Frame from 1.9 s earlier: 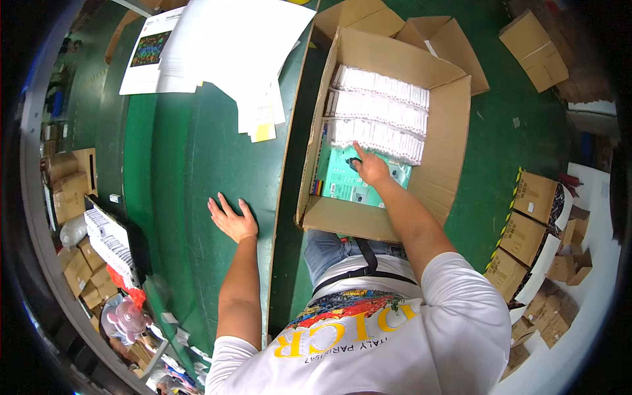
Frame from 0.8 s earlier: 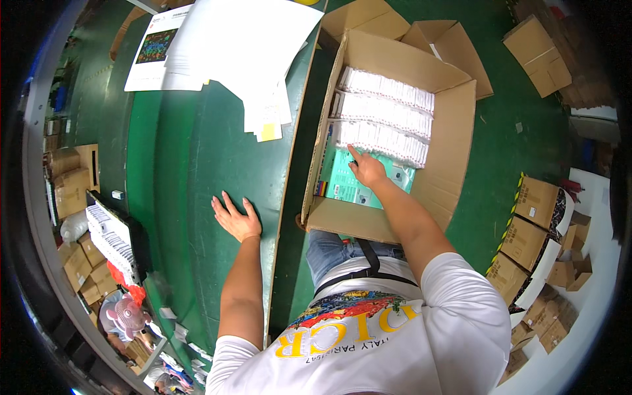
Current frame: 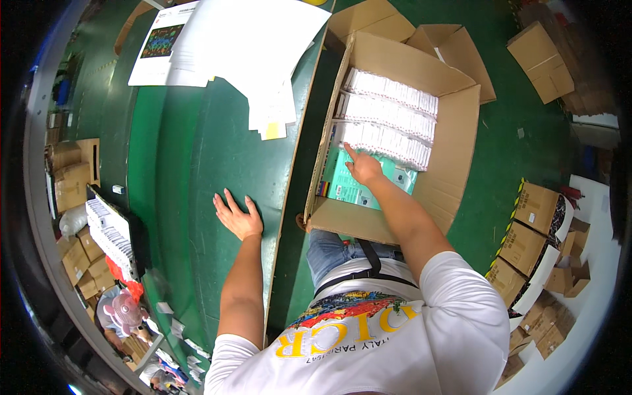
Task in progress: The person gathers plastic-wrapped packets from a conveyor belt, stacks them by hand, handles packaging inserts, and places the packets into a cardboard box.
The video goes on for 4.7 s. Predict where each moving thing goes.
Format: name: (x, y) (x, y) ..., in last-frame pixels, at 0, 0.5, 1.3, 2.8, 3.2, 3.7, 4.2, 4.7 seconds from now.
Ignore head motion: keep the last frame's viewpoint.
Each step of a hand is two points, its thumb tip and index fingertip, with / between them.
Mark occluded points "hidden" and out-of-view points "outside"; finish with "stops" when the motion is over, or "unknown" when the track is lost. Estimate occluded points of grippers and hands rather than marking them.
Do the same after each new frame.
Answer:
stack of plastic-wrapped white packets: hidden hidden (165, 319) (179, 312) (181, 325) (171, 318) (173, 314) (191, 331)
right hand: (348, 164)/(347, 143) (367, 172)/(372, 145) (229, 229)/(214, 216) (182, 308)/(162, 304) (177, 314)/(182, 318) (173, 319)/(164, 317) (178, 313)/(166, 309) (190, 322)/(184, 329)

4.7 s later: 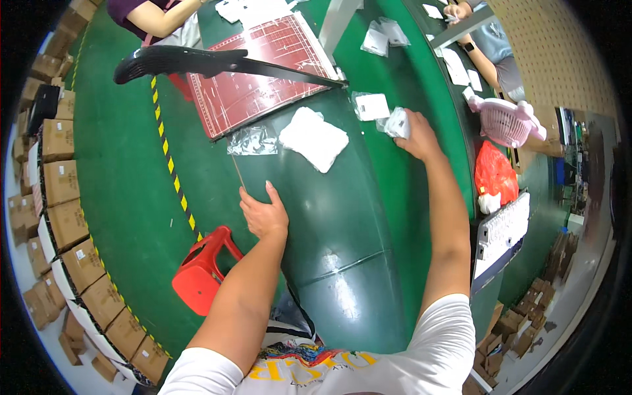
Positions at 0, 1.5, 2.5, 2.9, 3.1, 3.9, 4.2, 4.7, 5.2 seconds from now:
stack of plastic-wrapped white packets: (397, 123) (391, 394) (367, 386) (366, 374) (373, 374) (381, 388) outside outside (330, 375)
left hand: (269, 185)/(241, 190) (373, 387)/(387, 381) (364, 377)/(372, 349) (363, 359)/(367, 339) (374, 353)/(376, 347) (368, 378)/(378, 361) (337, 386)/(350, 369) (366, 389)/(364, 378) (361, 347)/(381, 343)
right hand: (400, 142)/(408, 111) (392, 383)/(393, 369) (353, 381)/(365, 366) (351, 369)/(362, 353) (362, 365)/(370, 355) (375, 383)/(385, 379) (336, 392)/(354, 389) outside (325, 362)/(320, 361)

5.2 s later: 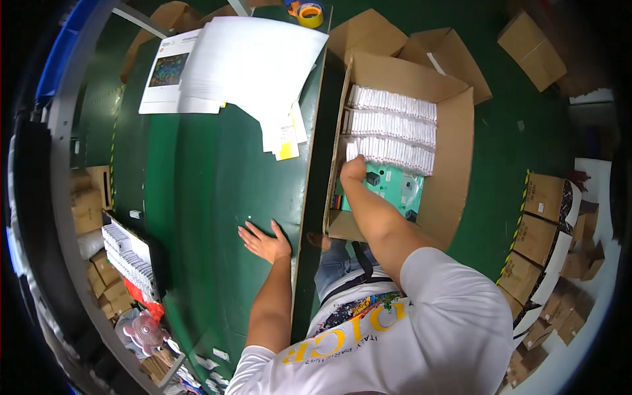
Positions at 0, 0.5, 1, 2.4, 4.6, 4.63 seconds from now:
left hand: (272, 222)/(245, 222) (274, 219)/(248, 218) (267, 223)/(241, 223) (338, 156)/(347, 158) (272, 260)/(287, 258) (264, 253)/(286, 250)
right hand: (349, 159)/(356, 159) (359, 160)/(358, 166) (351, 156)/(347, 162) (346, 156)/(343, 168) (372, 208)/(364, 200) (376, 207)/(369, 200)

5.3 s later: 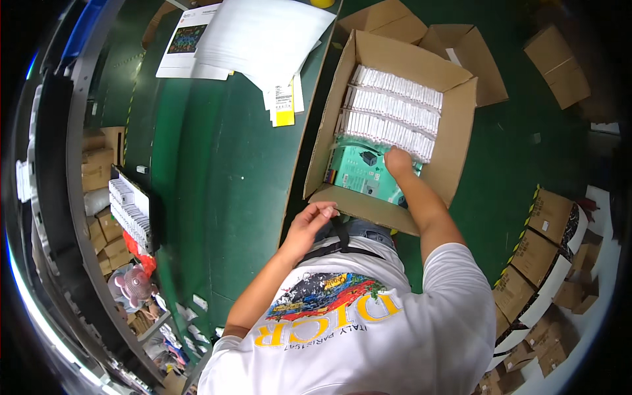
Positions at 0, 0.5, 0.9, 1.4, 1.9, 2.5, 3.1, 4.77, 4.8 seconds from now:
white and dark blue cardboard strip: (363, 143) (371, 149) (376, 152) (374, 155) (382, 154) (378, 163) (384, 158) (269, 120) (268, 120)
yellow and white cardboard strip: (283, 100) (283, 100) (283, 100) (283, 100) (283, 100) (283, 100) (285, 105) (249, 217) (247, 220)
left hand: (329, 210)/(335, 206) (354, 149)/(347, 158) (333, 133)/(336, 133) (335, 136)/(336, 137) (338, 132)/(339, 135) (354, 146)/(351, 153) (286, 107)/(272, 110) (268, 252)/(271, 250) (268, 254)/(271, 252)
right hand: (387, 157)/(391, 159) (383, 162)/(389, 162) (416, 163)/(413, 166) (418, 165)/(409, 171) (419, 161)/(413, 158) (404, 169)/(402, 163) (408, 165)/(403, 158) (282, 133)/(275, 138) (279, 137)/(271, 141)

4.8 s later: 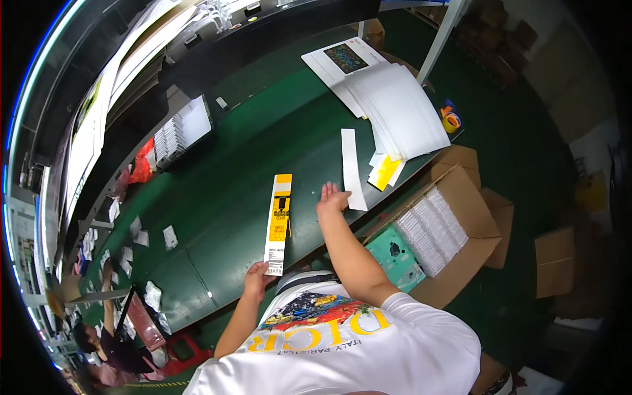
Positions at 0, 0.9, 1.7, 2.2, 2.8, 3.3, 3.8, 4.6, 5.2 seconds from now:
white and dark blue cardboard strip: (351, 169) (366, 158) (366, 158) (366, 158) (366, 158) (366, 158) (366, 158) (366, 158) (357, 166)
yellow and white cardboard strip: (278, 223) (304, 220) (409, 243) (399, 264) (384, 260) (395, 256) (399, 252) (408, 258) hidden
left hand: (267, 262)/(269, 263) (267, 248)/(267, 244) (379, 223)/(388, 224) (391, 244)/(400, 229) (375, 231)/(367, 238) (383, 230)/(381, 232) (387, 221)/(385, 223) (417, 218)/(419, 217) (340, 177)/(335, 172)
right hand: (355, 188)/(341, 185) (350, 179)/(346, 158) (451, 277)/(439, 280) (406, 278)/(401, 273) (403, 277)/(397, 276) (414, 274)/(405, 275) (419, 277)/(413, 277) (406, 267)/(399, 270) (402, 294)/(410, 289)

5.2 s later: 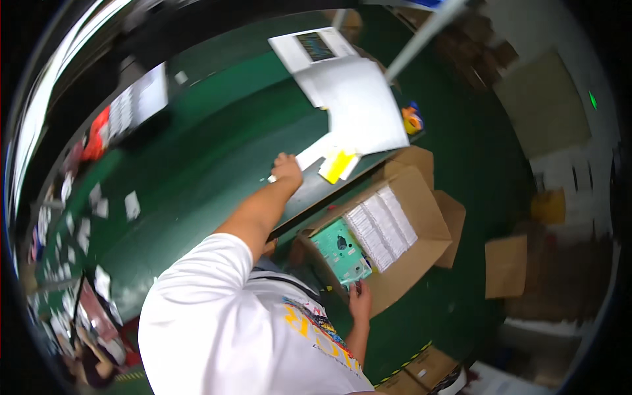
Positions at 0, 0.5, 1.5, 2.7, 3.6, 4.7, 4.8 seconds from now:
white and dark blue cardboard strip: (309, 156) (277, 156) (362, 234) (384, 204) (373, 58) hidden hidden
left hand: (291, 166)/(287, 160) (263, 183)/(263, 181) (355, 257)/(359, 250) (354, 214)/(355, 202) unknown
right hand: (351, 285)/(358, 279) (360, 298)/(367, 290) (358, 356)/(363, 352) (376, 250)/(382, 237) (371, 71)/(370, 71) (275, 173)/(272, 170) (266, 187)/(266, 181)

